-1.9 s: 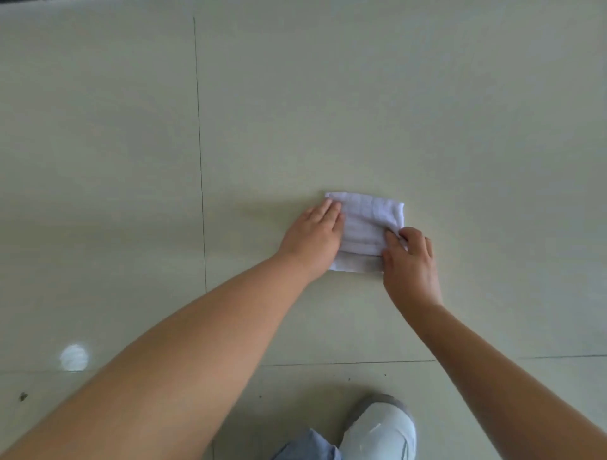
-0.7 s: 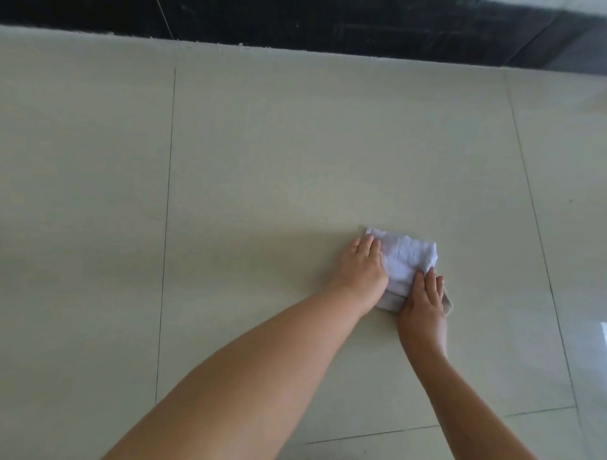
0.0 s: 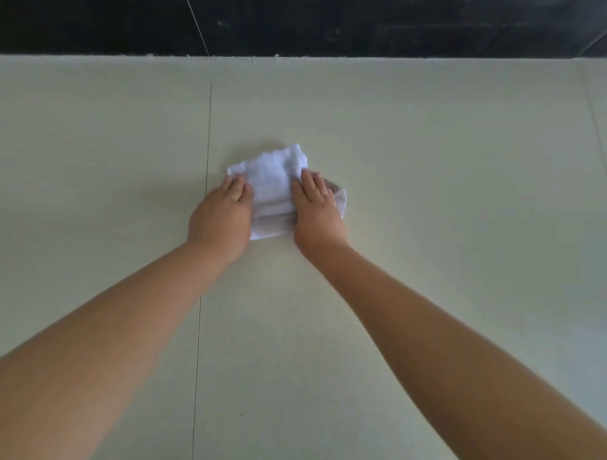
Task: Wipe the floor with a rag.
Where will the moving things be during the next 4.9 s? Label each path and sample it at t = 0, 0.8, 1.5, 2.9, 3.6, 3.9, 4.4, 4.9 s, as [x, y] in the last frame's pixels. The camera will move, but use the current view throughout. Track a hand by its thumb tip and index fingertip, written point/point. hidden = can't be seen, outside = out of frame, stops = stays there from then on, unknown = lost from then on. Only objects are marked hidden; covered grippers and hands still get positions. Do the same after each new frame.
folded white rag: [279, 193] [342, 135] [285, 237] [366, 341] [547, 328] [572, 236] [535, 280] outside
left hand: [240, 203]/[239, 176] [309, 141]/[303, 119] [251, 242]/[253, 210] [332, 331]/[344, 310] [519, 324]/[513, 298] [557, 227]/[534, 212] [517, 308]/[481, 292] outside
right hand: [302, 208]/[295, 170] [370, 146]/[364, 113] [304, 262]/[304, 226] [393, 362]/[380, 336] [574, 400]/[572, 374] [593, 244]/[582, 211] [566, 300]/[530, 281] outside

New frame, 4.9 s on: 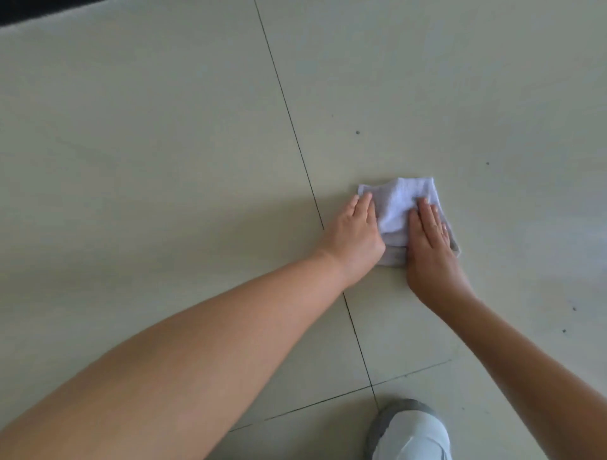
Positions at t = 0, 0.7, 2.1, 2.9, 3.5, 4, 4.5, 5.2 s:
folded white rag: [401, 220] [275, 210] [400, 366] [513, 357] [429, 259] [482, 173] [601, 247] [470, 182]
left hand: [363, 224]/[358, 208] [223, 260]/[225, 255] [347, 332]/[336, 351] [445, 299]/[438, 329] [397, 269]/[372, 273] [462, 172]/[447, 167] [560, 231]/[536, 227] [445, 192]/[432, 185]
right hand: [417, 251]/[414, 216] [303, 220]/[278, 181] [428, 344]/[425, 352] [599, 373]/[546, 338] [470, 297]/[445, 288] [520, 187]/[493, 176] outside [493, 190]/[474, 175]

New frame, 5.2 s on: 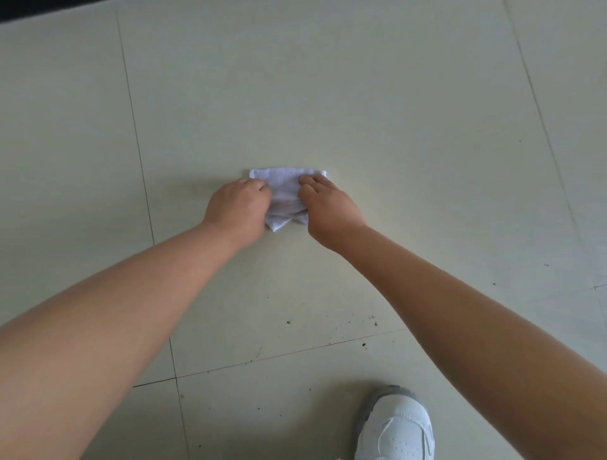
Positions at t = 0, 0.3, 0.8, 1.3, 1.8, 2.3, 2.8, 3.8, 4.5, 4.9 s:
folded white rag: [287, 196] [295, 278] [386, 231] [348, 125] [447, 157] [352, 135] [428, 114] [331, 90] [327, 174] [318, 81]
left hand: [253, 203]/[254, 197] [281, 272]/[279, 257] [332, 269]/[337, 256] [323, 111]/[313, 112] [419, 151]/[423, 135] [312, 149]/[300, 153] [401, 110]/[401, 95] [303, 76]/[302, 73] [285, 193]/[283, 198] [281, 93]/[281, 102]
right hand: [305, 206]/[300, 191] [318, 296]/[313, 297] [401, 263]/[388, 226] [359, 133]/[355, 104] [469, 178]/[461, 143] [367, 139]/[363, 110] [444, 129]/[438, 94] [349, 100]/[340, 70] [353, 184]/[335, 148] [339, 92]/[327, 57]

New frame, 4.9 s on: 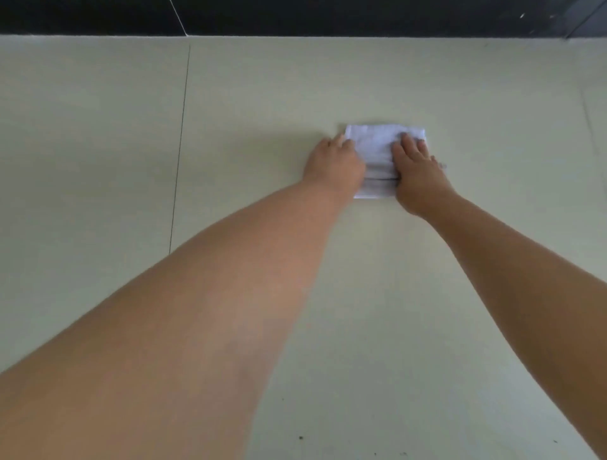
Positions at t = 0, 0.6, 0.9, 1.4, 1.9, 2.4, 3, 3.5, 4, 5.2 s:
folded white rag: [383, 160] [310, 269] [407, 331] [404, 335] [405, 344] [401, 335] outside [593, 258] outside outside
left hand: [343, 166]/[337, 171] [270, 280]/[271, 262] [355, 331]/[359, 305] [364, 330]/[364, 324] [357, 327]/[367, 324] [368, 318]/[365, 314] [589, 344]/[576, 328] [569, 256]/[550, 238] [586, 295]/[574, 278] outside
right hand: [404, 176]/[396, 138] [336, 284]/[321, 236] [437, 364]/[421, 304] [434, 358]/[415, 302] [443, 412]/[423, 356] [446, 363]/[429, 339] outside outside outside outside

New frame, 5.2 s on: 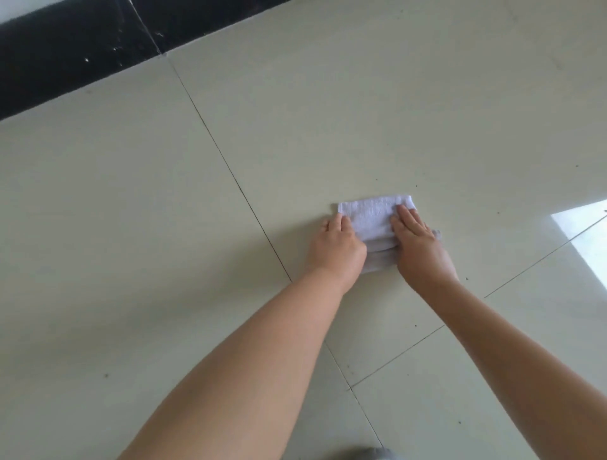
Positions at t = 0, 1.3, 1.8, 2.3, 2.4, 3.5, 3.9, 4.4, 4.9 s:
folded white rag: [379, 232] [316, 257] [323, 170] [397, 265] [396, 271] [349, 193] [340, 291] outside hidden
left hand: [342, 236]/[343, 219] [278, 253]/[289, 240] [303, 185]/[301, 174] [364, 298]/[352, 273] [351, 311]/[345, 305] [317, 203]/[317, 193] [299, 287]/[301, 297] outside unknown
right hand: [412, 241]/[393, 205] [353, 282]/[335, 245] [346, 161]/[328, 140] [430, 294]/[408, 269] [428, 295]/[406, 275] [378, 199]/[363, 176] [383, 304]/[362, 291] outside unknown

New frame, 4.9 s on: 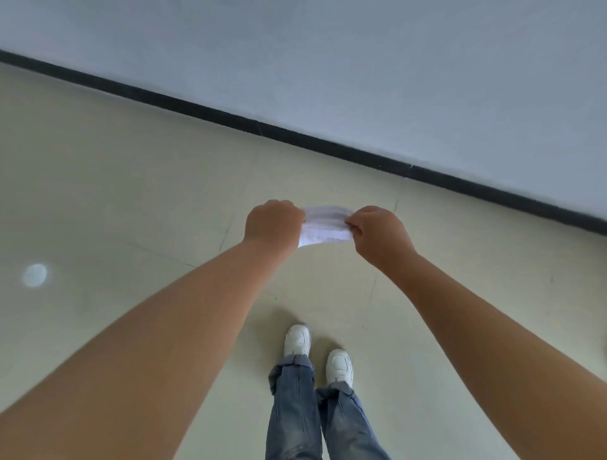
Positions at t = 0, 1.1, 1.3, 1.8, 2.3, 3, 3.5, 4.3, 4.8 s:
folded white rag: [325, 225] hidden hidden hidden hidden outside outside outside outside

